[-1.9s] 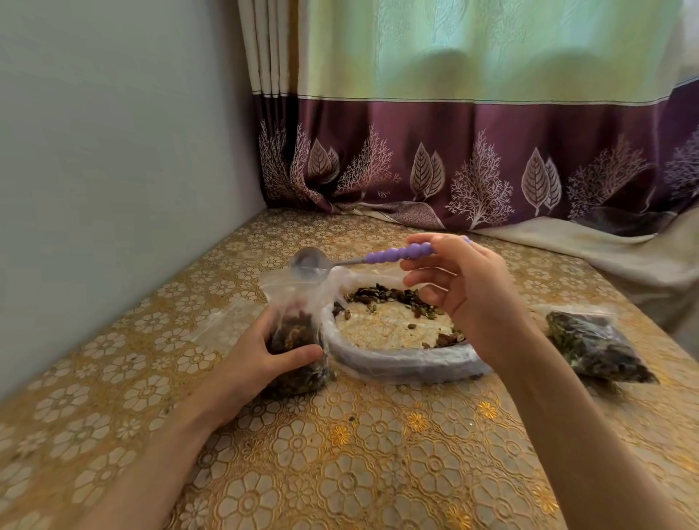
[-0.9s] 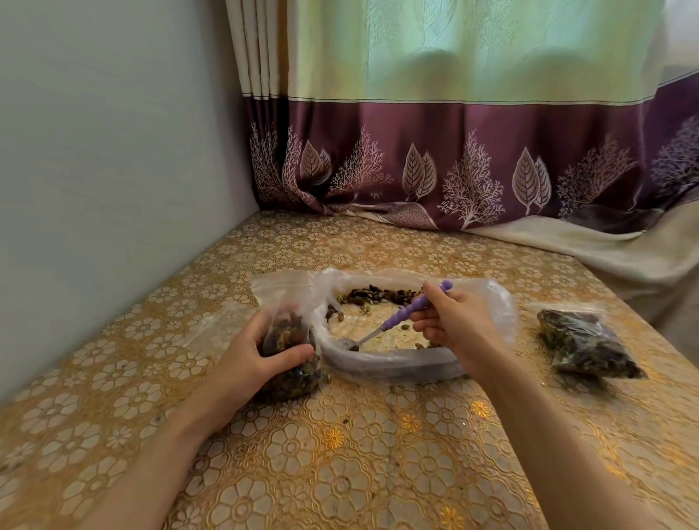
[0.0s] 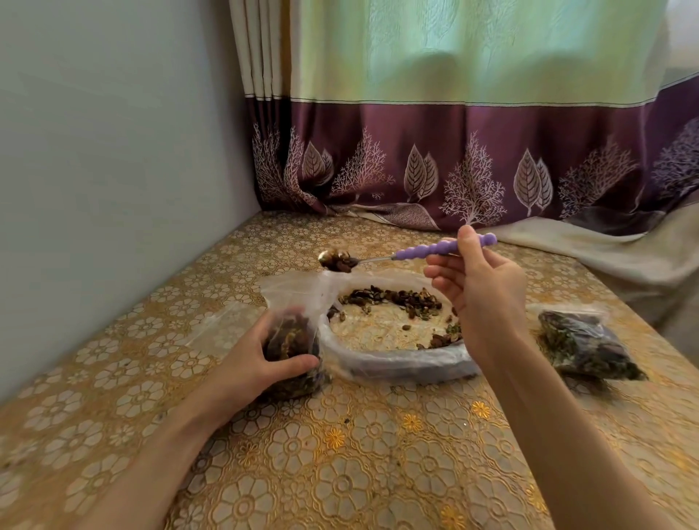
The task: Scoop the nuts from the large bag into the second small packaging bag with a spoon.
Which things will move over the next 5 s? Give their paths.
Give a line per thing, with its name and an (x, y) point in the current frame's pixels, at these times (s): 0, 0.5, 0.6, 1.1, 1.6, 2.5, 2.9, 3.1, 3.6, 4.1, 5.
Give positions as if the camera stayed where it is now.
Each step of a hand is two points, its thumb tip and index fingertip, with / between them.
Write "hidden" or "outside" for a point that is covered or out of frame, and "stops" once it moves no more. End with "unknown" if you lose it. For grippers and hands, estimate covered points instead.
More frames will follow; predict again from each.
metal spoon with purple beaded handle: (406, 254) (369, 258) (383, 254) (398, 301) (367, 310) (379, 247) (394, 245) (431, 270) (472, 291) (456, 297) (369, 259)
small clear zip bag of nuts: (294, 342) (294, 342) (294, 343) (279, 335) (280, 336) (287, 339) stops
left hand: (324, 365)/(310, 304) (320, 353)/(310, 301) (319, 349)/(309, 302) (300, 331)/(291, 298) (301, 332)/(294, 307) (312, 344)/(298, 296) (310, 331)/(297, 296) (308, 331)/(297, 297) (308, 335)/(298, 301) (309, 335)/(300, 302) (313, 342)/(301, 298)
right hand: (463, 227)/(436, 248) (420, 231)/(396, 247) (438, 229)/(413, 247) (424, 272)/(407, 297) (383, 303)/(364, 316) (424, 235)/(407, 248) (433, 229)/(418, 232) (463, 246)/(446, 264) (503, 255)/(489, 275) (478, 290)/(457, 297) (412, 241)/(397, 255)

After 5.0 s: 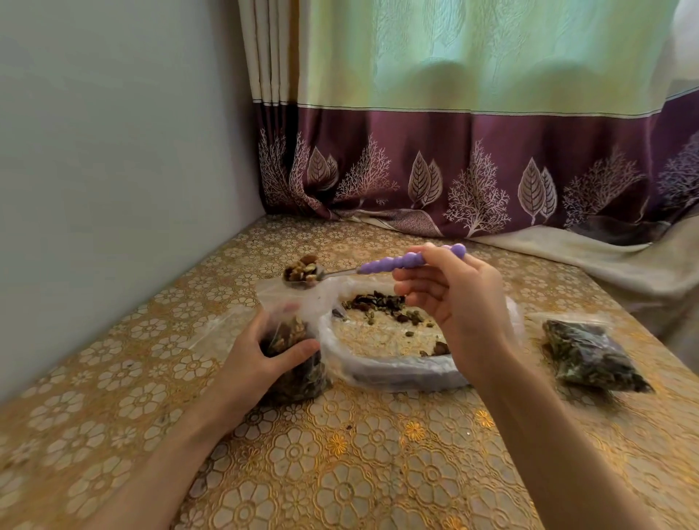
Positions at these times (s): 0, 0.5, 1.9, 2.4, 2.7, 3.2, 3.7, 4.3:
metal spoon with purple beaded handle: (375, 266) (400, 253) (432, 303) (436, 273) (404, 255) (393, 258) (463, 286) (482, 298)
small clear zip bag of nuts: (293, 345) (291, 344) (289, 340) (297, 347) (302, 348) stops
left hand: (316, 347)/(305, 302) (317, 341)/(305, 302) (313, 338)/(299, 302) (331, 347)/(311, 309) (328, 356)/(318, 307) (322, 353)/(317, 304) (333, 341)/(318, 313) (325, 353)/(323, 312)
right hand: (418, 248)/(402, 262) (442, 239)/(427, 245) (459, 291)/(435, 304) (474, 262)/(457, 272) (452, 234)/(434, 249) (438, 254)/(419, 248) (501, 261)/(485, 268) (497, 257)/(488, 271)

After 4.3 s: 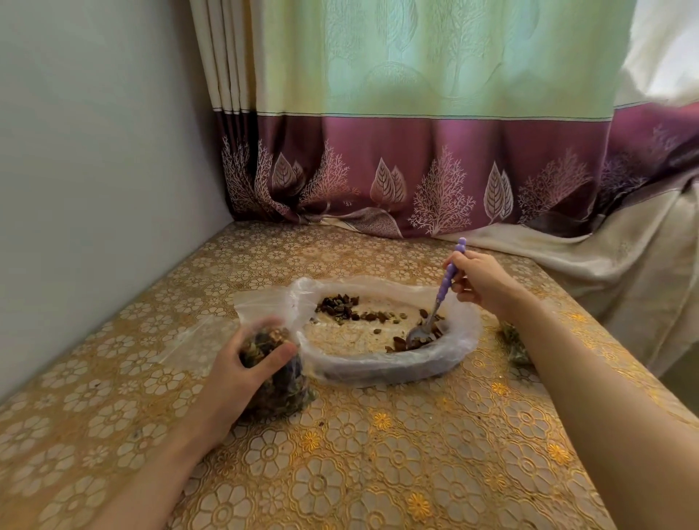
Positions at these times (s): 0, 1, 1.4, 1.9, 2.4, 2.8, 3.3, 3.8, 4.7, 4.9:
metal spoon with purple beaded handle: (441, 294) (421, 266) (346, 234) (326, 235) (430, 277) (427, 308) (421, 327) (423, 307) (341, 260) (352, 253)
left hand: (291, 359)/(289, 319) (300, 357)/(291, 321) (300, 359)/(293, 319) (302, 357)/(289, 316) (295, 344)/(275, 316) (286, 328)/(298, 326) (303, 352)/(290, 315) (311, 360)/(294, 323) (306, 364)/(294, 324) (303, 369)/(294, 321)
right hand: (452, 256)/(445, 269) (447, 248)/(440, 252) (375, 207)/(367, 216) (355, 184)/(342, 205) (458, 245)/(444, 261) (456, 275)/(445, 292) (450, 292)/(441, 310) (458, 283)/(446, 298) (378, 224)/(364, 241) (395, 221)/(378, 235)

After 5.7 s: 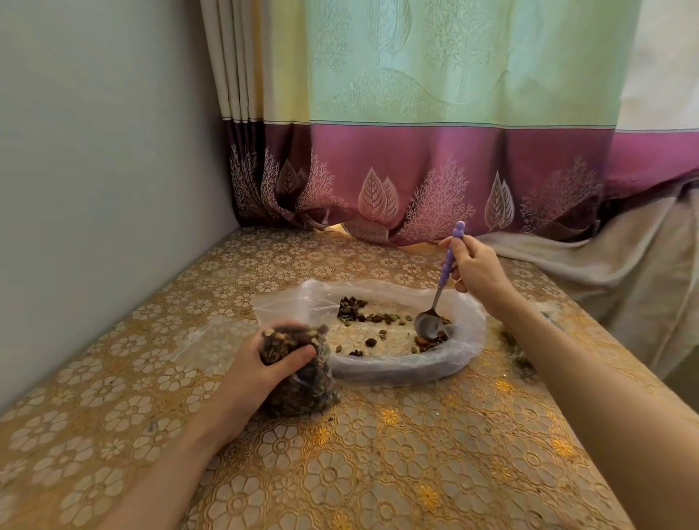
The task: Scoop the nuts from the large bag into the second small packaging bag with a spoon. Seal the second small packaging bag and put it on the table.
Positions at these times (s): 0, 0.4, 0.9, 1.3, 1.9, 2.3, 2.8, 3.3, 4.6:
metal spoon with purple beaded handle: (442, 282) (439, 292) (427, 310) (423, 290) (349, 230) (316, 233) (423, 291) (431, 345) (489, 349)
small clear zip bag of nuts: (297, 356) (297, 357) (297, 356) (297, 357) (297, 359) (295, 358) (298, 355) (316, 367) (380, 376)
left hand: (312, 356)/(311, 330) (314, 355)/(313, 327) (314, 355)/(311, 329) (314, 355)/(310, 327) (316, 356)/(310, 327) (315, 361)/(308, 324) (320, 346)/(314, 328) (342, 390)/(333, 345) (391, 386)/(390, 343)
right hand: (454, 240)/(444, 251) (440, 247)/(426, 259) (434, 273)/(429, 291) (445, 259)/(435, 274) (375, 183)/(364, 204) (340, 180)/(328, 198) (462, 275)/(448, 284) (459, 335)/(466, 337) (372, 398)/(369, 346)

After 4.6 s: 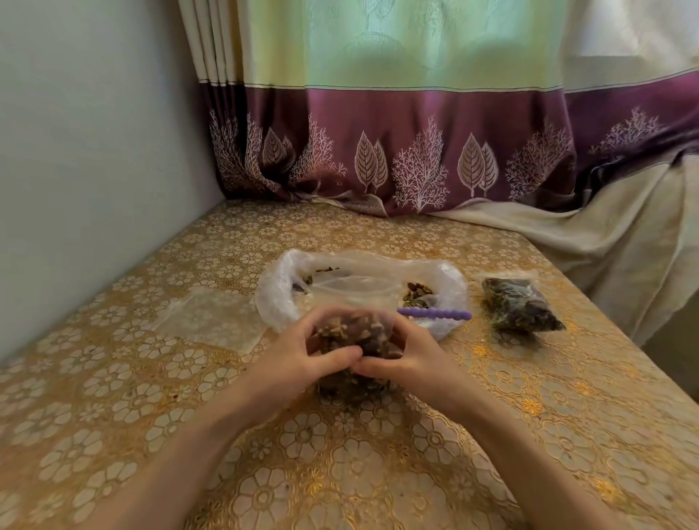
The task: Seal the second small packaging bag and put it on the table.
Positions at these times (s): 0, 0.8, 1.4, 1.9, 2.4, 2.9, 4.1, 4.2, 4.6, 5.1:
small clear zip bag of nuts: (354, 342) (352, 343) (357, 345) (354, 344) (355, 346) (355, 349) (359, 356) (359, 356) (359, 359) (360, 352)
left hand: (363, 350)/(365, 309) (334, 303)/(352, 300) (320, 297)/(338, 289) (321, 297)/(339, 291) (333, 298)/(341, 303) (343, 304)/(355, 302) (362, 320)/(376, 307) (367, 319)/(378, 306) (363, 322)/(374, 311) (344, 316)/(343, 310)
right hand: (347, 363)/(345, 313) (393, 300)/(370, 301) (399, 303)/(380, 302) (401, 301)/(382, 303) (394, 304)/(385, 311) (381, 307)/(374, 311) (363, 318)/(361, 316) (364, 318)/(361, 317) (363, 320)/(361, 322) (394, 309)/(387, 306)

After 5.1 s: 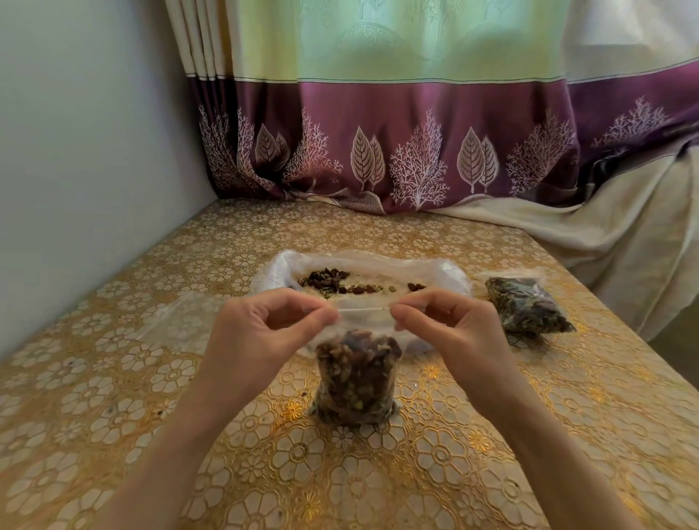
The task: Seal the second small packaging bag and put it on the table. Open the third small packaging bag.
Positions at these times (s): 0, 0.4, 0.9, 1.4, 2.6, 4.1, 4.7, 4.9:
small clear zip bag of nuts: (357, 366) (356, 364) (347, 341) (427, 301) (540, 344) stops
empty small clear zip bag: (186, 322) (186, 322) (186, 322) (186, 322) (184, 329) (328, 348) (325, 340) (325, 337)
left hand: (339, 323)/(339, 317) (321, 310)/(322, 309) (354, 355)/(344, 315) (346, 334)/(359, 302) (278, 344)/(244, 307) (322, 325)/(318, 326) (362, 363)/(365, 369) (361, 361)/(356, 361)
right hand: (395, 315)/(387, 312) (404, 308)/(385, 310) (383, 314)/(390, 306) (400, 309)/(430, 255) (347, 360)/(343, 319) (355, 350)/(348, 357) (350, 354)/(361, 366) (349, 355)/(346, 362)

